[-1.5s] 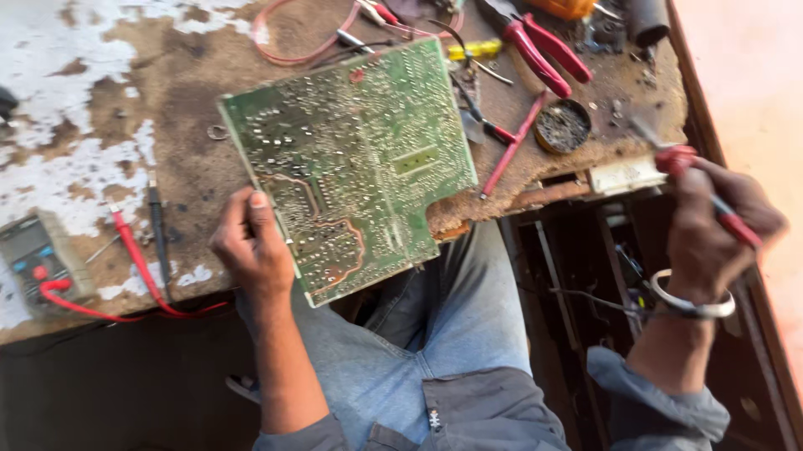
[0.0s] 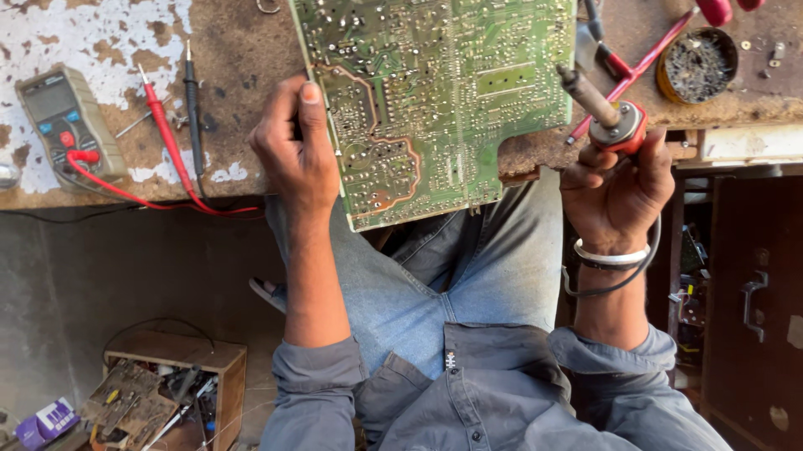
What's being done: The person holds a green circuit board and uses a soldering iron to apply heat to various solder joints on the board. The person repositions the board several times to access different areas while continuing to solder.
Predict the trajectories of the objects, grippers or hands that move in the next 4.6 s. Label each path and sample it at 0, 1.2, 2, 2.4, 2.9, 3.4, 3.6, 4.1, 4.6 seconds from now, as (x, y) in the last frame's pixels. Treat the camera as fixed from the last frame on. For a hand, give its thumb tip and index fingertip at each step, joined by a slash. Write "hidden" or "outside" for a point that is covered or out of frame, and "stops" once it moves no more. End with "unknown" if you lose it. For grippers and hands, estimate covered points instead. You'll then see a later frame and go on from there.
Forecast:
green circuit board: (435, 88) (436, 120) (428, 134) (429, 136) (432, 142) (434, 146) stops
red-handled soldering iron: (619, 125) (549, 93) (548, 96) (544, 112) (538, 142) (534, 137) (535, 133) (534, 133) (551, 155)
left hand: (310, 87)/(322, 89) (317, 100)/(324, 100) (319, 102)/(324, 102) (322, 103)/(329, 96) (323, 104)/(329, 106) (323, 109)/(327, 133) (328, 112)/(324, 137) stops
right hand: (674, 129)/(630, 125) (589, 117)/(579, 104) (589, 125)/(564, 111) (591, 135)/(569, 124) (585, 157)/(564, 152) (587, 149)/(571, 143) (590, 140)/(566, 145) (583, 139)/(565, 145) (598, 161)/(584, 160)

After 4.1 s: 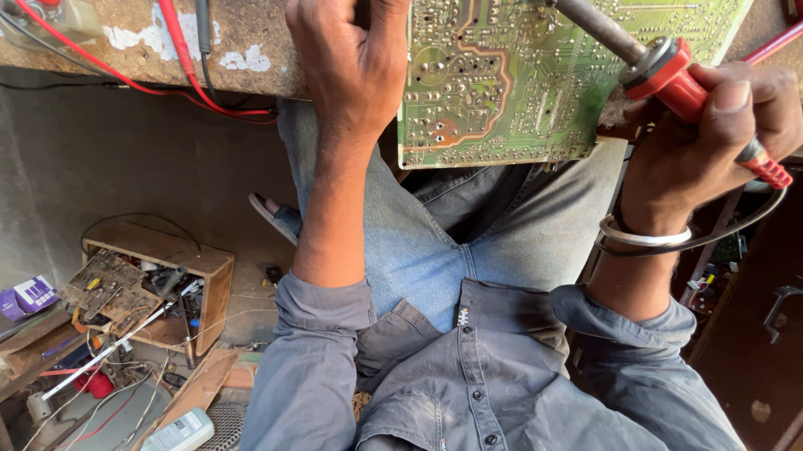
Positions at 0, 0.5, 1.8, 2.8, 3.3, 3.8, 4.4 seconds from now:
red-handled soldering iron: (662, 73) (677, 108) (686, 47) (693, 44) (660, 55) (684, 50) (676, 74)
left hand: outside/(375, 31) outside/(376, 33) outside/(381, 22) outside/(386, 27) outside/(393, 21) outside/(385, 31) outside/(377, 32)
right hand: (745, 90)/(698, 97) (754, 125)/(722, 122) (726, 119)/(745, 66) (729, 111)/(748, 69) (686, 111)/(719, 72) (715, 117)/(743, 87) (696, 137)/(734, 107)

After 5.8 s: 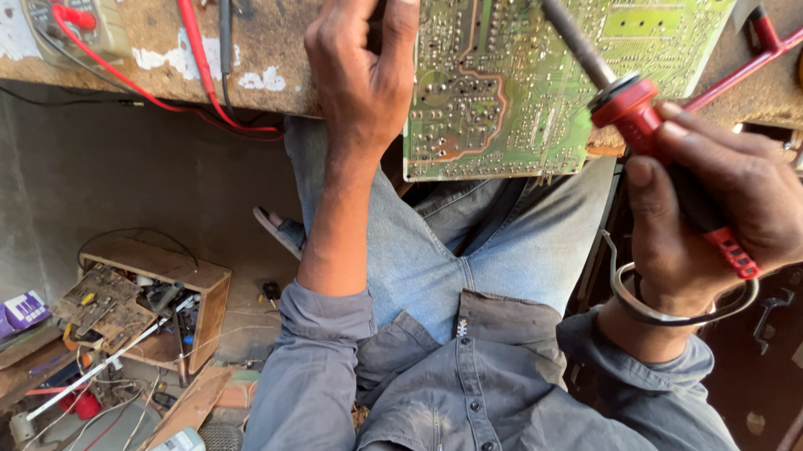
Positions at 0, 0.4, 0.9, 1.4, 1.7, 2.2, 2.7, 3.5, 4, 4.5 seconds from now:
red-handled soldering iron: (627, 108) (618, 103) (634, 109) (657, 119) (680, 59) (680, 58) (680, 55) (666, 62) (681, 59) (674, 59)
left hand: outside/(400, 21) outside/(400, 32) outside/(406, 18) outside outside outside outside outside/(418, 6) stops
right hand: (627, 153)/(667, 134) (630, 161)/(661, 137) (652, 162)/(682, 143) (686, 169)/(710, 143) (715, 123)/(740, 95) (735, 121)/(740, 77) (735, 112)/(738, 69) (723, 113)/(729, 71) (730, 114)/(737, 70) (721, 111)/(729, 72)

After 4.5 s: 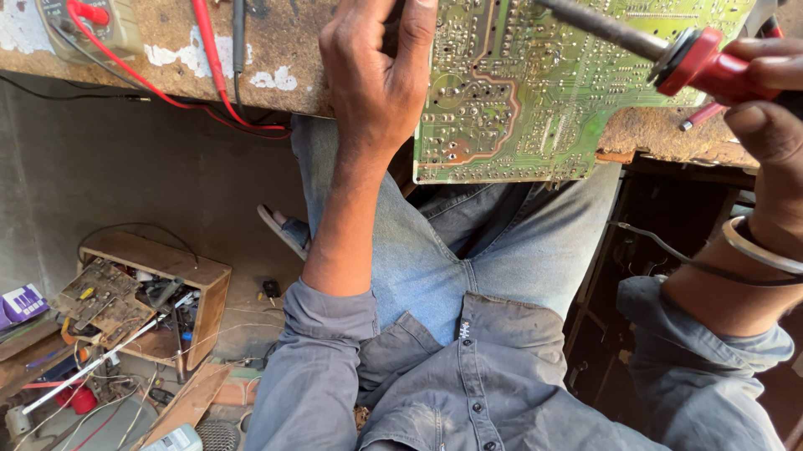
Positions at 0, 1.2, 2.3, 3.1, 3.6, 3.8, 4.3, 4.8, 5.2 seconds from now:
green circuit board: (550, 75) (550, 78) (574, 37) (567, 52) (569, 60) (567, 61) (567, 66) stops
red-handled soldering iron: (693, 64) (711, 73) (722, 70) (715, 87) (697, 100) (694, 99) (697, 110) (691, 107) (682, 105)
left hand: outside/(429, 6) outside/(430, 10) outside outside outside outside outside stops
right hand: (740, 118)/(749, 78) (762, 127)/(750, 76) (773, 105)/(773, 82) (755, 127)/(764, 105) (719, 146)/(747, 129) (717, 147)/(742, 125) (716, 156)/(746, 140) (715, 159)/(743, 133) (703, 153)/(733, 134)

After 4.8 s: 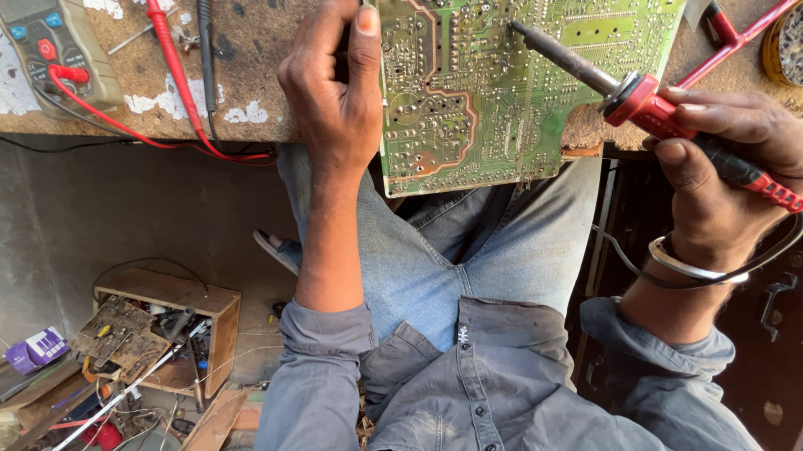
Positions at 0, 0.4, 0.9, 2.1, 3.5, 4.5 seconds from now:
green circuit board: (508, 75) (507, 77) (511, 81) (503, 88) stops
red-handled soldering iron: (636, 101) (632, 99) (641, 99) (632, 103) (647, 102) (664, 80)
left hand: (366, 22)/(374, 17) (365, 21)/(374, 20) (367, 17)/(373, 21) (364, 18)/(371, 16) (369, 24)/(365, 51) (371, 25)/(364, 62)
right hand: (662, 150)/(689, 122) (655, 144)/(684, 123) (664, 148)/(691, 129) (655, 148)/(679, 135) (679, 158)/(696, 127) (726, 122)/(722, 105)

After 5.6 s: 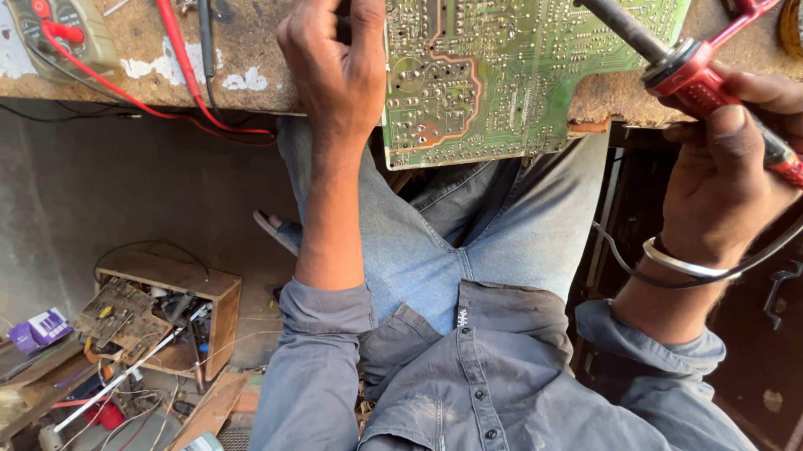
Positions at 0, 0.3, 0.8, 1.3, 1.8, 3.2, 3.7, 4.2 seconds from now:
red-handled soldering iron: (685, 75) (661, 78) (649, 80) (635, 76) (629, 77) (633, 69) (650, 54) (646, 70)
left hand: outside/(361, 25) outside outside outside outside outside outside outside
right hand: (730, 107)/(734, 94) (709, 105)/(710, 103) (680, 127)/(699, 109) (653, 116)/(678, 100) (646, 138)/(664, 114) (654, 112)/(678, 101) (684, 100)/(707, 74) (667, 110)/(688, 96)

